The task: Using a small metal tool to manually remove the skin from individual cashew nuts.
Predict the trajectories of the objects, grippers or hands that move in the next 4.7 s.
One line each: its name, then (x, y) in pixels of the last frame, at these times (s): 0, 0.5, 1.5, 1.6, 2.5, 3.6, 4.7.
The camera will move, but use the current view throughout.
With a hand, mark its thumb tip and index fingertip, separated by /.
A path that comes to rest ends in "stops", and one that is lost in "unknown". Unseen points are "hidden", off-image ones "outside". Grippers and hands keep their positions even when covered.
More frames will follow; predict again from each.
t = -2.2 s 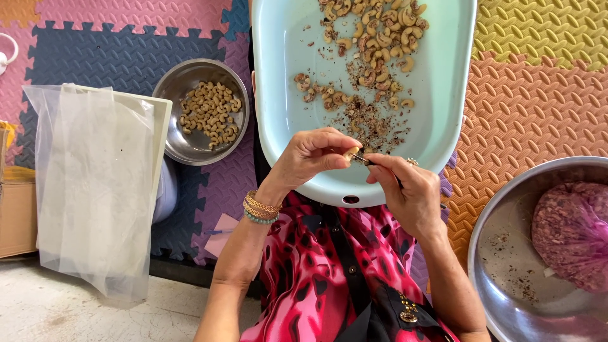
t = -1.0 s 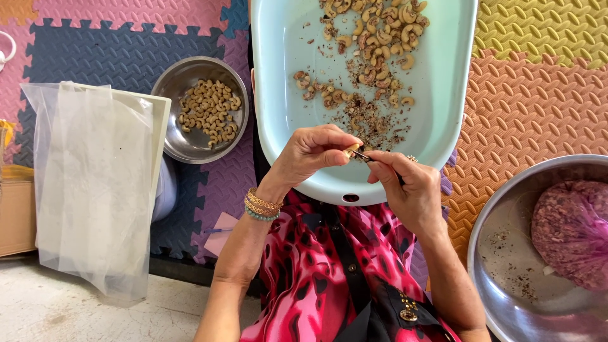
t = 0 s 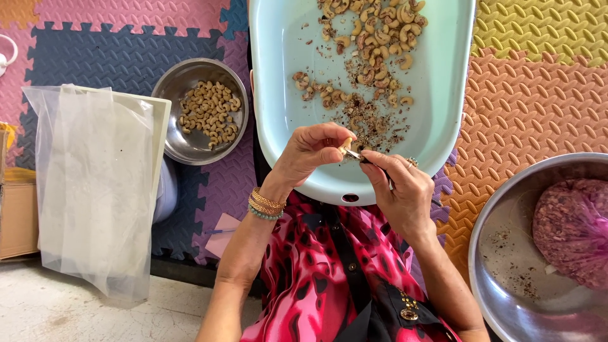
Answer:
small metal knife with black handle: (392, 179) (406, 175) (397, 180) (396, 180) (404, 169) (422, 172) (421, 207)
cashew nut: hidden hidden hidden hidden hidden (369, 132) (334, 106)
left hand: (341, 156)/(347, 136) (343, 152)/(348, 136) (340, 143)/(337, 136) (340, 143)/(337, 136) (301, 71)/(303, 59) (363, 137)/(370, 118) (332, 107)/(328, 95)
right hand: (369, 163)/(366, 155) (375, 157)/(374, 149) (371, 161)/(369, 151) (370, 161)/(369, 153) (368, 147)/(371, 142) (392, 146)/(386, 133) (394, 202)/(385, 188)

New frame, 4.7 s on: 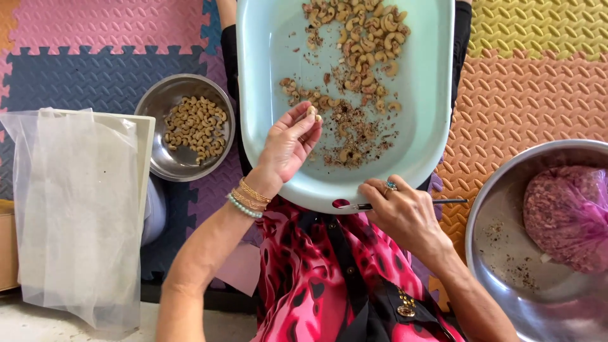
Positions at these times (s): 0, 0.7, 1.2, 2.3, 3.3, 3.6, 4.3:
small metal knife with black handle: (403, 204) (409, 204) (389, 155) (384, 164) stops
cashew nut: hidden hidden (321, 110) (337, 130) stops
left hand: (312, 114)/(308, 103) (333, 41)/(338, 47) (309, 108)/(320, 97) (330, 137)/(332, 123) (321, 137)/(333, 123) stops
right hand: (377, 202)/(367, 188) (366, 211)/(368, 185) (368, 148)/(360, 136) (358, 147)/(352, 136) (363, 147)/(355, 136) (362, 148)/(353, 142) (360, 148)/(356, 142)

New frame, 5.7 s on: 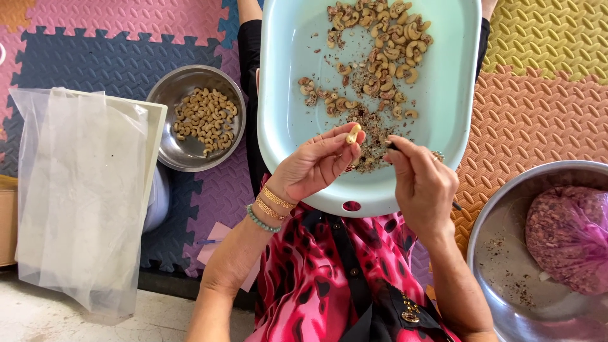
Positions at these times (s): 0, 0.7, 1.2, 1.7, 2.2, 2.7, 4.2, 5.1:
small metal knife with black handle: (418, 172) (407, 174) (406, 170) (413, 169) (420, 166) (447, 164) (410, 169) (411, 168)
left hand: (342, 136)/(357, 122) (349, 146)/(357, 126) (347, 146)/(354, 127) (345, 145)/(354, 129) (355, 136)/(359, 122) (211, 99)/(189, 75) (357, 141)/(367, 118) (356, 146)/(364, 123)
right hand: (397, 151)/(392, 139) (377, 157)/(374, 149) (376, 154)/(375, 147) (377, 150)/(374, 144) (399, 146)/(397, 138) (426, 141)/(424, 133) (385, 152)/(380, 144) (384, 150)/(381, 142)

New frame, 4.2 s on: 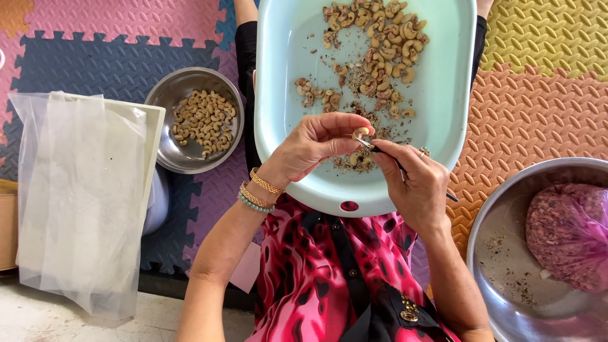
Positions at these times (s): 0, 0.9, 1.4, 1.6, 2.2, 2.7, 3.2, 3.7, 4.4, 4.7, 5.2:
left hand: (353, 142)/(364, 119) (353, 147)/(360, 124) (352, 141)/(359, 118) (351, 143)/(358, 120) (353, 145)/(359, 122) (355, 147)/(359, 124) (350, 145)/(356, 125) (355, 151)/(353, 126) (359, 153)/(352, 130) stops

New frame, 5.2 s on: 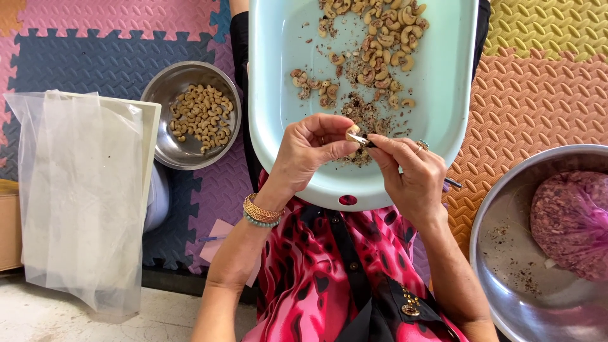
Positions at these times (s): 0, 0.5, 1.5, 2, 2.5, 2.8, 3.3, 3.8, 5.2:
cashew nut: (351, 133) (354, 134) (348, 132) (346, 129) (348, 133) (344, 131) (344, 131) (343, 132) (349, 148)
left hand: (355, 148)/(349, 123) (356, 146)/(351, 126) (355, 149)/(344, 128) (352, 143)/(342, 125) (357, 148)/(345, 129) (352, 147)/(340, 125) (350, 146)/(339, 126) (346, 144)/(341, 114) (354, 160)/(346, 141)
right hand: (375, 146)/(373, 140) (376, 145)/(374, 137) (374, 148)/(373, 141) (372, 143)/(371, 137) (377, 132)/(375, 126) (371, 147)/(368, 141) (371, 146)/(368, 142) (376, 142)/(374, 138) (359, 150)/(358, 142)

